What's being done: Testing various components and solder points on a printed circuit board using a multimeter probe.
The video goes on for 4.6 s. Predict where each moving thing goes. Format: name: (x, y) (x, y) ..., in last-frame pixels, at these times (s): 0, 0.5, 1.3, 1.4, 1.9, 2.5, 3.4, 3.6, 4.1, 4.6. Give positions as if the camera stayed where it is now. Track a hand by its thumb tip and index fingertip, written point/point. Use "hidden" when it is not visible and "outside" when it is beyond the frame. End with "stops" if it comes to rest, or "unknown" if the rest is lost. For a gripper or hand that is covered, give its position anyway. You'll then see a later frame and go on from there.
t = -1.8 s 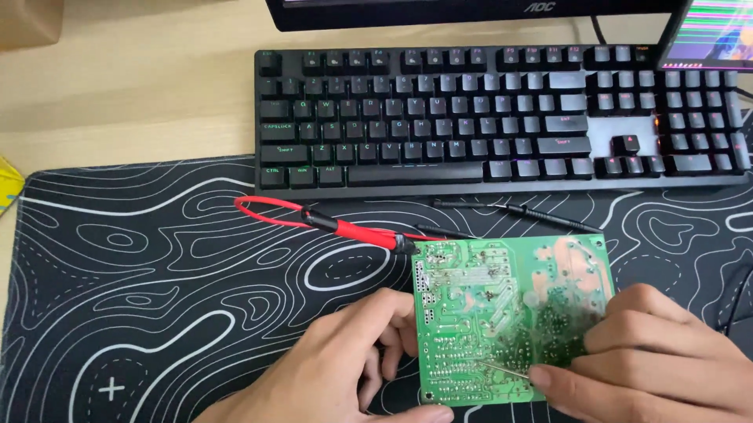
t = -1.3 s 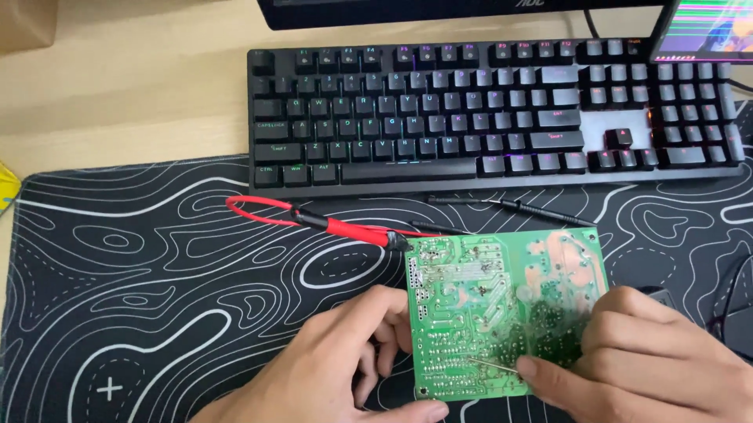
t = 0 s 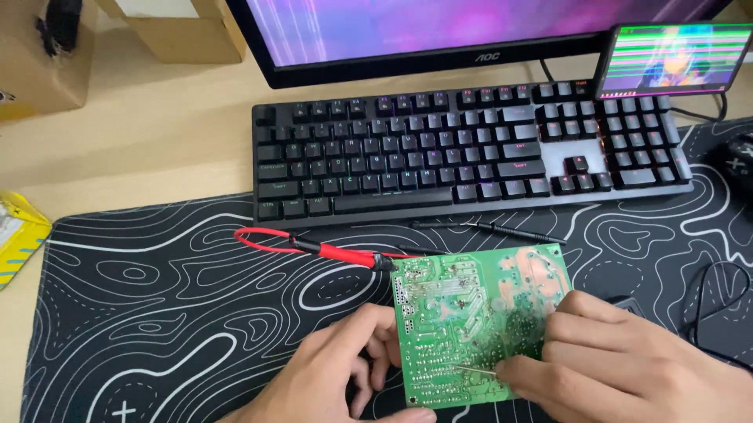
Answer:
black multimeter probe: (504, 376) (503, 377) (504, 376) (507, 379) (514, 377) (519, 375) (535, 355) (543, 339) (584, 283) (590, 301)
right hand: (522, 384)/(499, 366) (531, 392)/(499, 371) (530, 380)/(503, 366) (535, 386)/(505, 369) (541, 387)/(513, 370) (548, 385)/(515, 372) (577, 360)/(529, 347) (579, 346)/(536, 338) (584, 296)/(561, 286) (592, 306)/(578, 308)

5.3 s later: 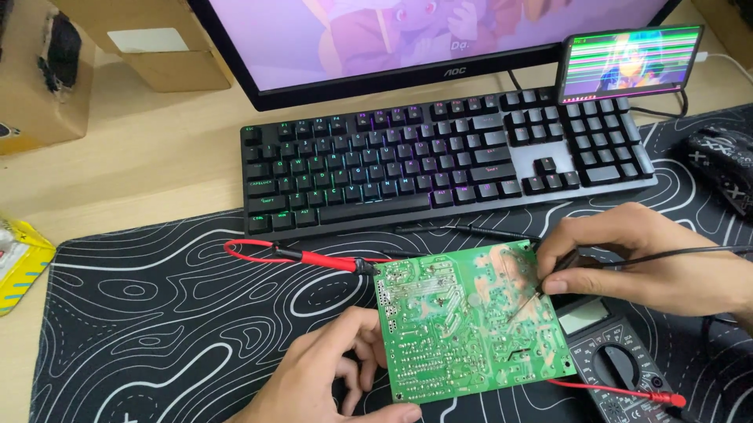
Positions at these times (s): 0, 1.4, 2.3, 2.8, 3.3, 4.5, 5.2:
black multimeter probe: (558, 271) (549, 293) (548, 279) (545, 272) (547, 269) (548, 259) (547, 256)
right hand: (550, 287)/(540, 288) (543, 314)/(529, 304) (541, 299)/(528, 292) (540, 287)/(522, 283) (540, 284)/(521, 281) (541, 275)/(527, 273) (538, 270)/(508, 236)

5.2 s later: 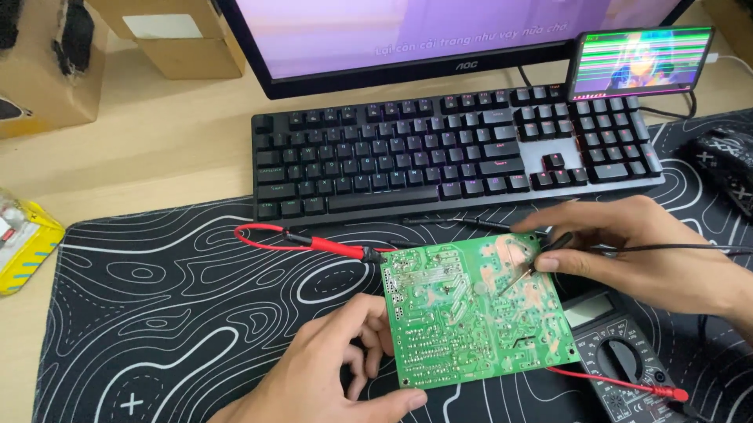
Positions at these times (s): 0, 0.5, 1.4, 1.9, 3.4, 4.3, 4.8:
right hand: (541, 263)/(512, 229) (542, 261)/(515, 234) (544, 257)/(513, 236) (549, 253)/(518, 240) (544, 248)/(523, 251) stops

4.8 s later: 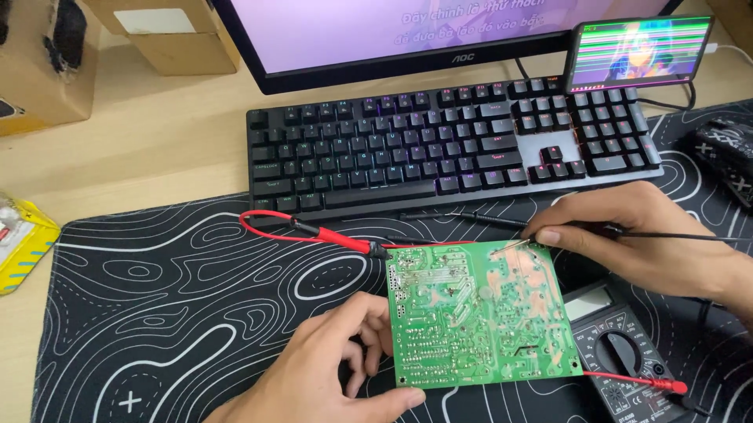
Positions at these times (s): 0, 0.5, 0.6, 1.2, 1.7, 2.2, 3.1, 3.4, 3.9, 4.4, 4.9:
right hand: (543, 236)/(525, 240) (546, 235)/(526, 238) (546, 234)/(528, 239) (553, 231)/(534, 236) (558, 237)/(535, 238) (550, 239)/(529, 240) (545, 239)/(533, 240) (541, 235)/(531, 245) (543, 237)/(533, 246) (544, 240)/(532, 243) (549, 247)/(533, 242)

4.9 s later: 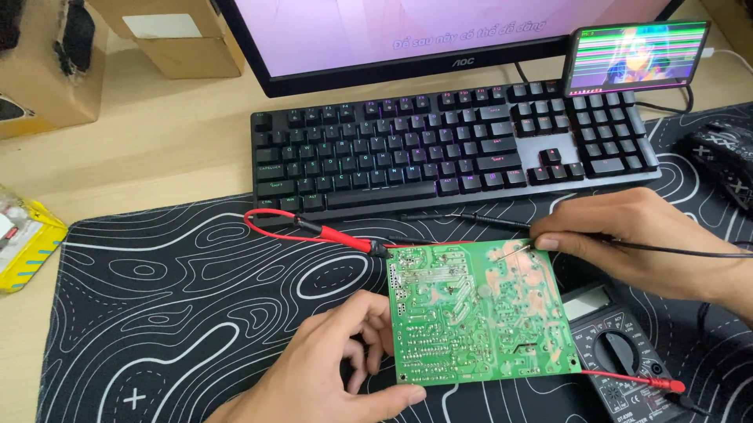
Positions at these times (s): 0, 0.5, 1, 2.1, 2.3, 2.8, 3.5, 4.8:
black multimeter probe: (558, 237) (557, 240) (558, 242) (566, 258) (566, 258) (567, 260) (564, 255) (536, 279)
right hand: (547, 247)/(531, 243) (548, 251)/(529, 240) (548, 257)/(531, 239) (553, 272)/(531, 221) (551, 271)/(528, 223) (549, 266)/(521, 228) (542, 264)/(544, 243) (529, 293)/(509, 262)

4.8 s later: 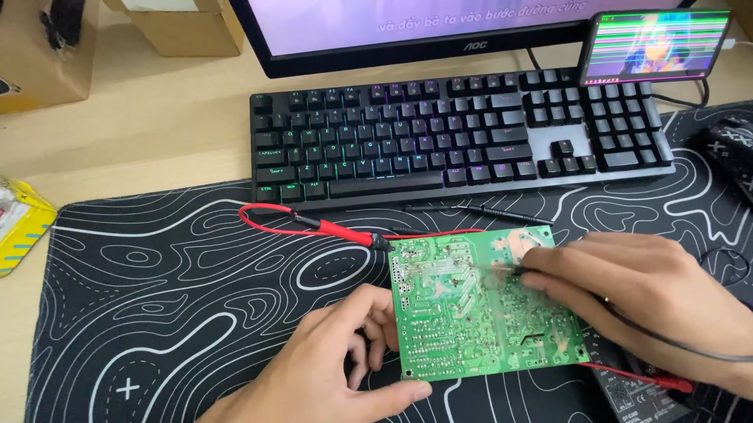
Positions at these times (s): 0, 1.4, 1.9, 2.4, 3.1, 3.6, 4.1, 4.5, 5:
black multimeter probe: (546, 278) (542, 310) (537, 323) (521, 355) (513, 367) (509, 385) (517, 378) (522, 366) (506, 372)
right hand: (538, 293)/(518, 260) (533, 325)/(524, 298) (527, 335)/(523, 308) (515, 358)/(529, 344) (515, 363)/(530, 361) (525, 379)/(572, 401) (515, 375)/(515, 360) (517, 362)/(515, 344) (503, 376)/(498, 354)

